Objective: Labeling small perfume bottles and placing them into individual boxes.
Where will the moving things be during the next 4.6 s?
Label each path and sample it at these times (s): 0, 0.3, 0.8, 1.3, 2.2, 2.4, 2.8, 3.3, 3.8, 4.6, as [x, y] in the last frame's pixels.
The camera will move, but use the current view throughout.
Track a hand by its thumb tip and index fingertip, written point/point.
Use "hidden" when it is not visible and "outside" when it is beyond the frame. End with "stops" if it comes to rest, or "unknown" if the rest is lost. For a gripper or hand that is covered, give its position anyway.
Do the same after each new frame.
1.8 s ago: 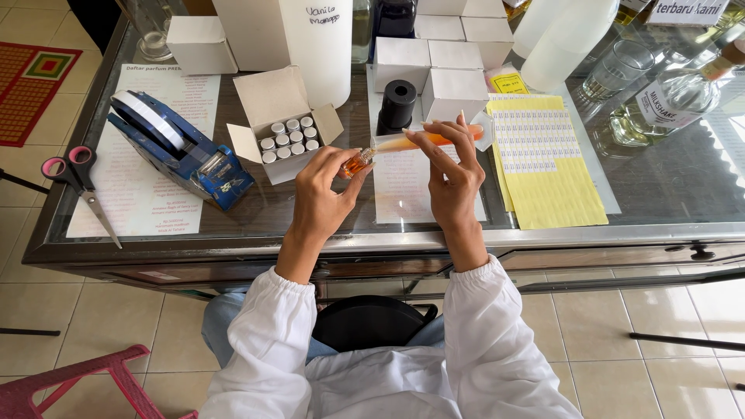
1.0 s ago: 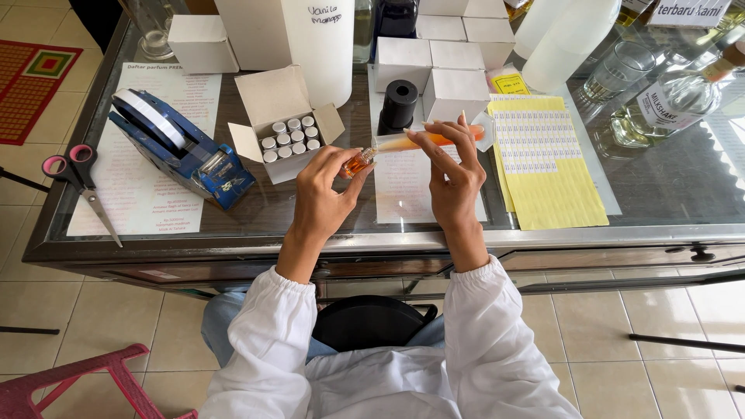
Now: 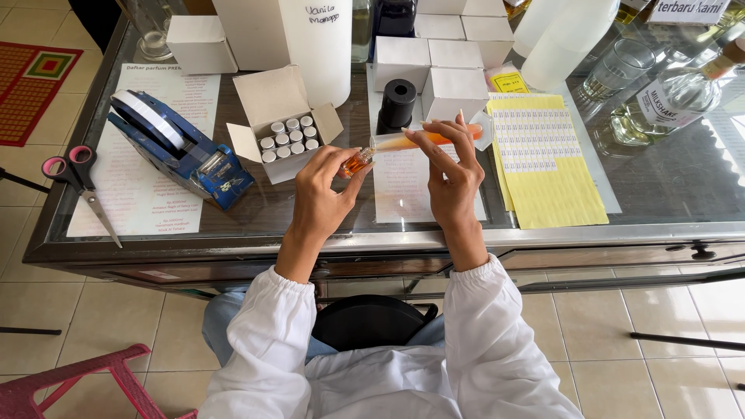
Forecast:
small glass perfume bottle: [355, 162] [355, 162] [351, 159] [347, 156] [340, 152] [335, 150] [313, 146] [307, 145] [350, 161] [377, 203]
clear graduated cylinder: [426, 139] [423, 139] [416, 140] [402, 142] [425, 123] [425, 119] stops
small clear bottle stopper: hidden hidden hidden hidden hidden hidden hidden hidden [387, 161] [380, 195]
left hand: [369, 165]/[360, 153] [368, 165]/[359, 152] [366, 162]/[352, 151] [365, 159]/[345, 146] [360, 155]/[338, 142] [353, 151]/[332, 140] [330, 142]/[307, 133] [323, 140]/[300, 131] [365, 165]/[355, 152] [395, 213]/[380, 200]
right hand: [435, 144]/[410, 133] [431, 144]/[407, 133] [418, 145]/[400, 132] [401, 148]/[393, 132] [413, 133]/[440, 106] [405, 134]/[440, 104] [353, 157]/[352, 149] [334, 158]/[335, 161] [387, 163]/[394, 156] [392, 191]/[385, 194]

